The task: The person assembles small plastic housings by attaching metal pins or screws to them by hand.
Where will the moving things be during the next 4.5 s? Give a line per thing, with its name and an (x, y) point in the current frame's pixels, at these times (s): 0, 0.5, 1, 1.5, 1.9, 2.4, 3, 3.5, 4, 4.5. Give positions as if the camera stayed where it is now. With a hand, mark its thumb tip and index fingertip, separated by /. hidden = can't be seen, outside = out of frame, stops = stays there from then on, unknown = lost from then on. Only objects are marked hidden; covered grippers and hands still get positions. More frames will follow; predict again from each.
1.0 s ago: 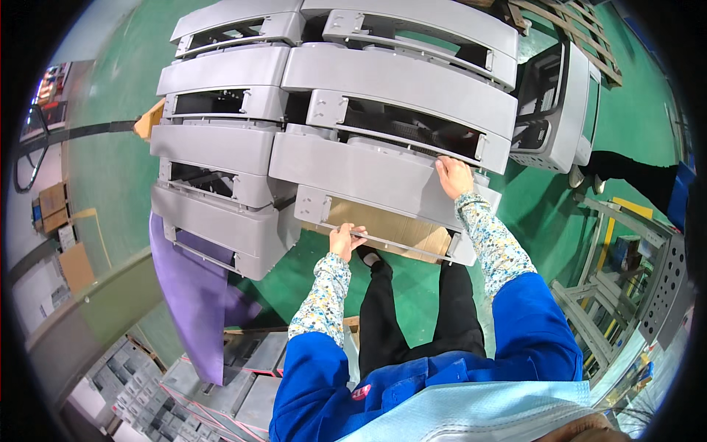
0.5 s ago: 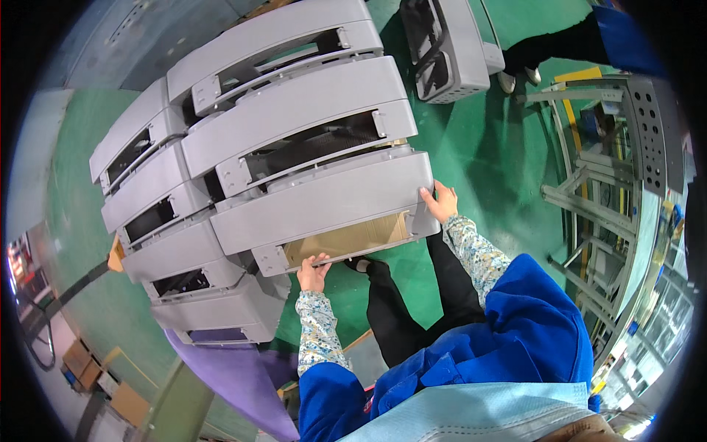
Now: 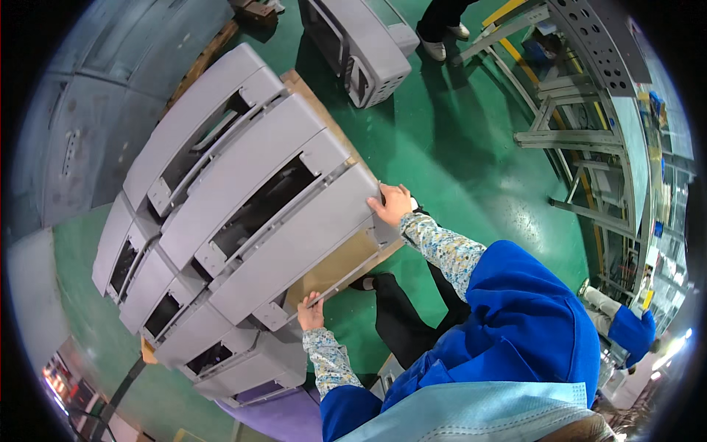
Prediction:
grey housing with rectangular opening: (300, 250) (315, 239) (315, 239) hidden hidden hidden hidden hidden hidden hidden
left hand: (296, 301)/(305, 296) (311, 320)/(338, 318) (387, 229)/(368, 222) (410, 27)/(386, 15) (397, 34)/(377, 25) outside outside outside outside unknown
right hand: (369, 202)/(380, 188) (407, 238)/(404, 224) (513, 227)/(511, 219) (533, 162)/(526, 164) (527, 117)/(523, 119) (527, 77)/(519, 75) outside outside unknown

